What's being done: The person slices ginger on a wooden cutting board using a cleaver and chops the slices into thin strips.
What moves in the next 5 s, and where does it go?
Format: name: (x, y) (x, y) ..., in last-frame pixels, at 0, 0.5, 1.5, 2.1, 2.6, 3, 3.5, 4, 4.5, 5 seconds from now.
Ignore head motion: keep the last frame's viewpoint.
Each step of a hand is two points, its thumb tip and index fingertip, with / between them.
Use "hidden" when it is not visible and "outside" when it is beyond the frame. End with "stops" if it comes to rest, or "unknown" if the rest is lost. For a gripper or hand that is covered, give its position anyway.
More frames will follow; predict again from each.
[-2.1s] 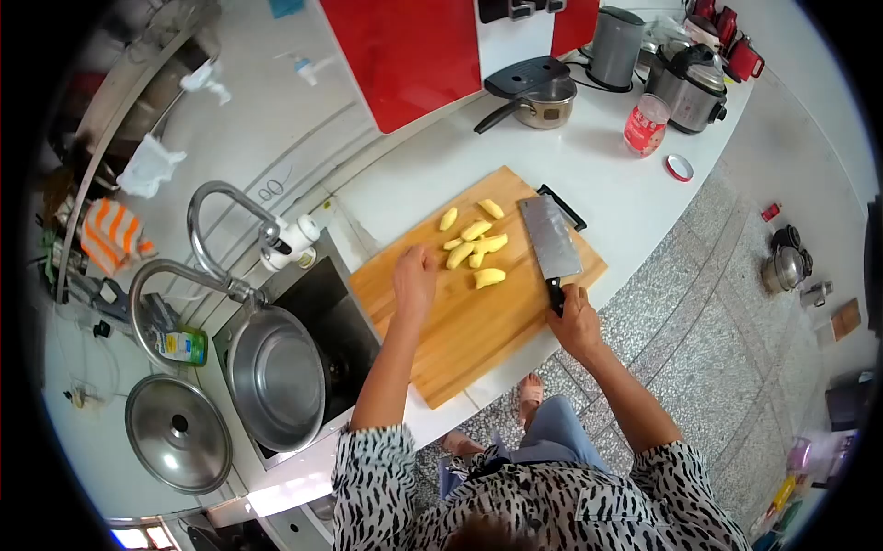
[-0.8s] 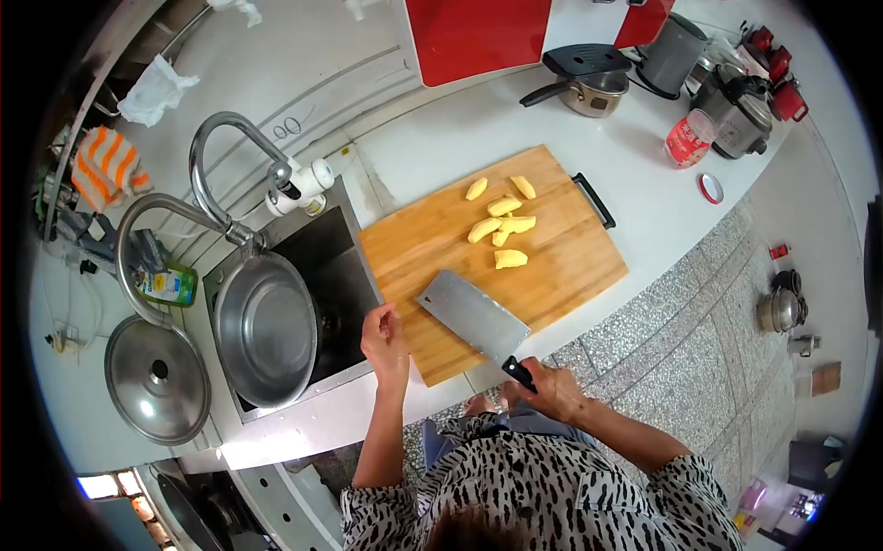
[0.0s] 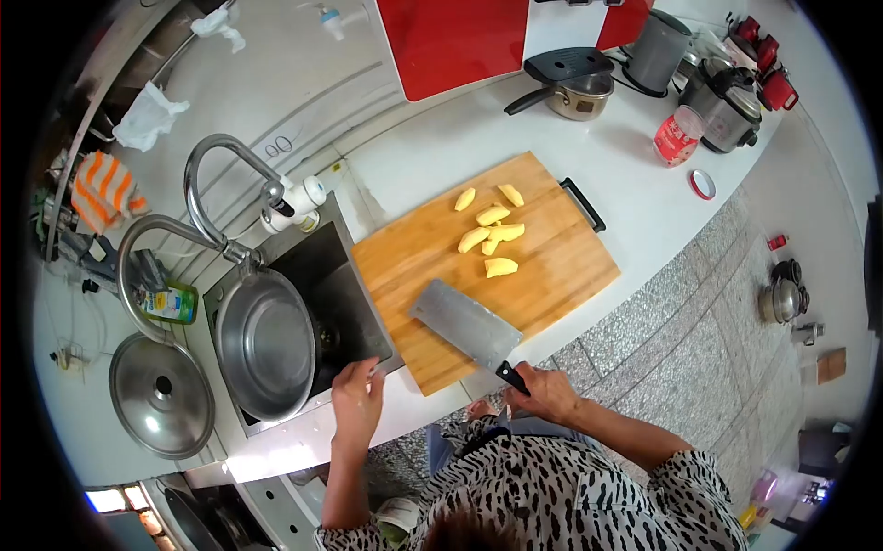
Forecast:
steel cleaver with black handle: (472, 328) (468, 328) (488, 289) (487, 301) (471, 312) (466, 307) (466, 310) (468, 310) (469, 313) (476, 313)
left hand: (380, 372)/(376, 361) (406, 333)/(402, 323) (427, 308)/(425, 303) (453, 319)/(452, 333) (454, 308)/(456, 325) (451, 310)/(455, 325) (452, 309)/(455, 325) (445, 310)/(453, 324) stops
right hand: (512, 389)/(521, 371) (499, 398)/(516, 373) (520, 386)/(516, 365) (519, 337)/(523, 329) (511, 345)/(512, 330) (500, 337)/(505, 331) (501, 341)/(505, 334) (502, 340)/(507, 333) (497, 339)/(504, 335) (508, 337)/(514, 333)

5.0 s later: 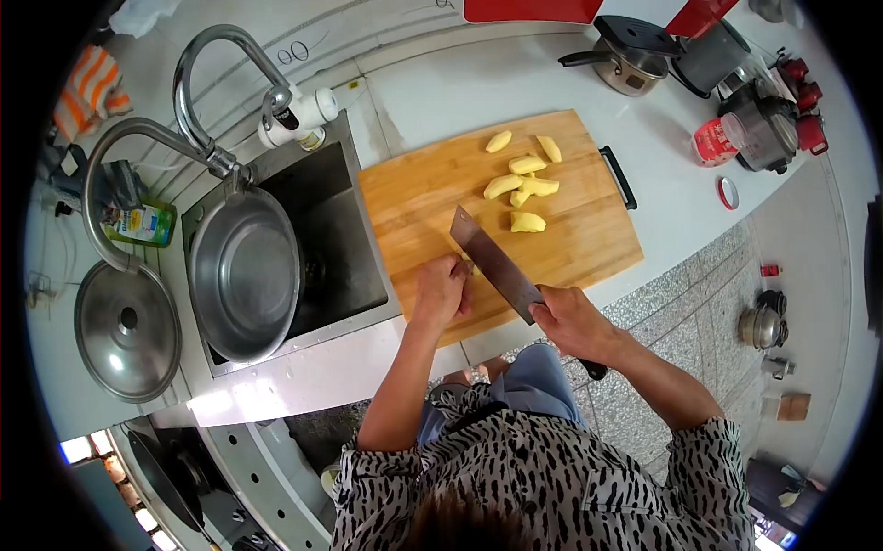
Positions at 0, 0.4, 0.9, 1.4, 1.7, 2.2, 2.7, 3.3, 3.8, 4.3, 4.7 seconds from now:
steel cleaver with black handle: (502, 271) (487, 267) (504, 272) (504, 272) (504, 270) (489, 269) (518, 260) (491, 280) (488, 281) (520, 260) (527, 277)
small peeled ginger piece: (468, 266) (466, 265) (468, 266) (469, 266) (468, 265) (470, 265) (473, 264) hidden hidden (445, 271) (462, 264)
left hand: (458, 264)/(467, 279) (460, 269)/(468, 279) (467, 261)/(467, 278) (466, 260)/(467, 278) (462, 263)/(465, 278) (458, 269)/(465, 278) (463, 262)/(468, 274) (422, 240)/(466, 238) (429, 239)/(475, 232) (425, 243)/(457, 246) (456, 270)/(463, 243)
right hand: (536, 305)/(540, 301) (517, 305)/(520, 292) (535, 314)/(537, 298) (538, 307)/(546, 306) (538, 305)/(543, 298) (518, 303)/(518, 283) (549, 304)/(548, 299) (518, 308)/(522, 319) (515, 313)/(517, 321) (542, 294)/(544, 302) (549, 319)/(551, 318)

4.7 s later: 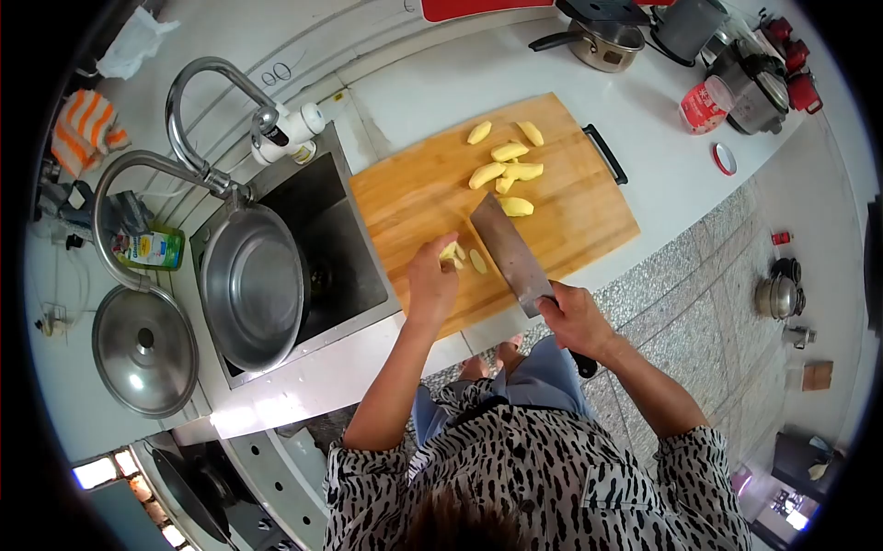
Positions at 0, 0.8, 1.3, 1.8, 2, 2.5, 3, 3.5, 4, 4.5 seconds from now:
steel cleaver with black handle: (516, 260) (512, 265) (504, 266) (495, 262) (486, 257) (488, 253) (487, 249) (482, 246) stops
left hand: (447, 260)/(452, 234) (448, 263)/(442, 252) (450, 260)/(442, 252) (467, 261)/(462, 259) (461, 257)/(456, 255) (457, 247)/(452, 250) (457, 244)/(455, 259) stops
right hand: (542, 300)/(546, 299) (539, 302)/(546, 304) (530, 306)/(535, 307) (521, 303)/(526, 305) (513, 296)/(509, 289) (512, 286)/(519, 283) (524, 285)/(531, 282) (523, 278)/(530, 272) stops

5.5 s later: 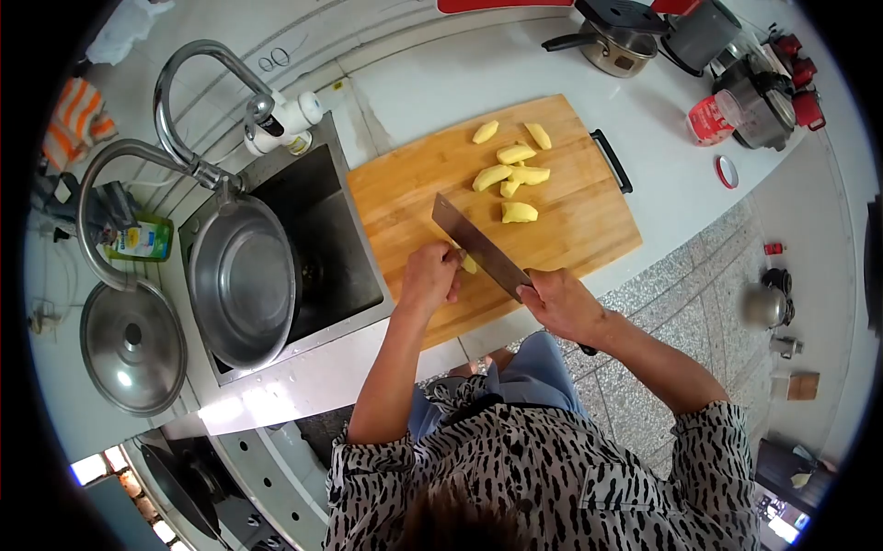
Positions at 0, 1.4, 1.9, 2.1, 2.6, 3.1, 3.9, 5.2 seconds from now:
steel cleaver with black handle: (484, 253) (472, 247) (477, 255) (473, 245) (480, 256) (485, 251) (482, 253) (461, 239)
right hand: (521, 287)/(532, 286) (508, 283)/(519, 282) (513, 288)/(526, 290) (506, 283)/(519, 283) (521, 287)/(533, 284) (520, 287)/(530, 285) (519, 290)/(530, 289) (491, 276)/(499, 275)

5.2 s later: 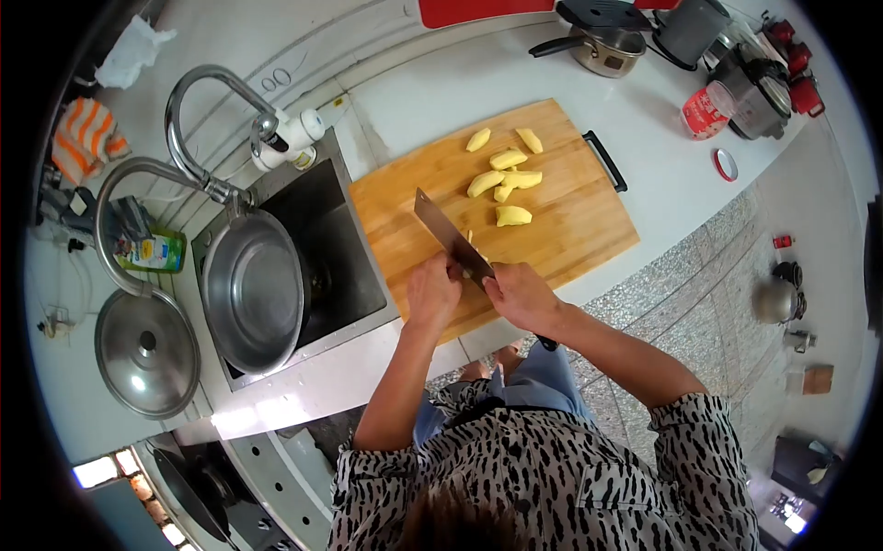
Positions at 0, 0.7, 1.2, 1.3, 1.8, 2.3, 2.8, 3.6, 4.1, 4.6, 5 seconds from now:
steel cleaver with black handle: (457, 244) (466, 257) (460, 258) (450, 251) (476, 244) (505, 228) (496, 252) (545, 247) (556, 254) (545, 266) (554, 255)
small peeled ginger piece: (464, 269) (468, 256) (470, 250) (468, 251) (463, 255) (457, 259) (464, 257) (476, 254) (463, 238) (450, 221) (455, 223)
left hand: (452, 267)/(452, 267) (452, 272)/(450, 275) (454, 273)/(451, 274) (453, 272)/(451, 273) (409, 221)/(447, 220) (431, 234)/(459, 235) (431, 229)/(470, 232) (475, 271)/(480, 243) (460, 227)/(459, 218) (471, 262)/(472, 252) (447, 212)/(454, 203)
right hand: (487, 278)/(494, 277) (501, 289)/(513, 286) (496, 291)/(506, 289) (487, 285)/(498, 282) (504, 267)/(515, 285) (528, 260)/(534, 276) (524, 280)/(529, 294) (570, 287)/(577, 303) (579, 297)/(585, 312) (569, 309)/(570, 305) (574, 294)/(575, 302)

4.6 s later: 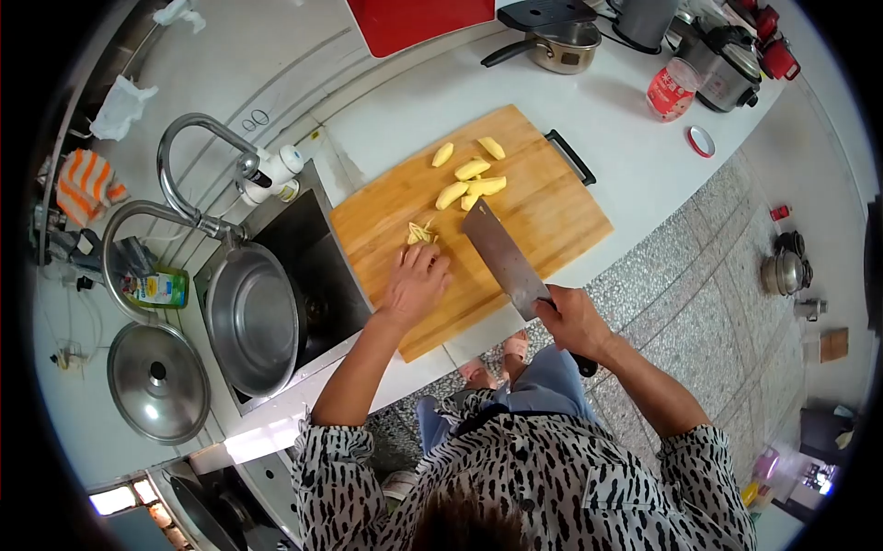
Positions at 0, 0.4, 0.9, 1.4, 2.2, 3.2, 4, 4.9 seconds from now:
steel cleaver with black handle: (510, 266) (519, 254) (529, 256) (540, 225) (533, 183) (533, 176) (450, 259) (441, 268)
long peeled ginger piece: (451, 194) (451, 194) (451, 194) (451, 194) (451, 194) (457, 188) (378, 284) (425, 281)
left hand: (444, 270)/(443, 261) (416, 227)/(421, 217) (420, 222)/(426, 204) (415, 244)/(418, 218) (446, 237)/(440, 235) (443, 204)/(440, 187) (375, 279)/(370, 271) (422, 272)/(427, 294)
right hand: (539, 304)/(541, 301) (543, 289)/(547, 297) (548, 299)/(556, 314) (569, 262)/(574, 274) (566, 209)/(570, 214) (565, 209)/(573, 219) (488, 267)/(506, 263) (488, 278)/(498, 270)

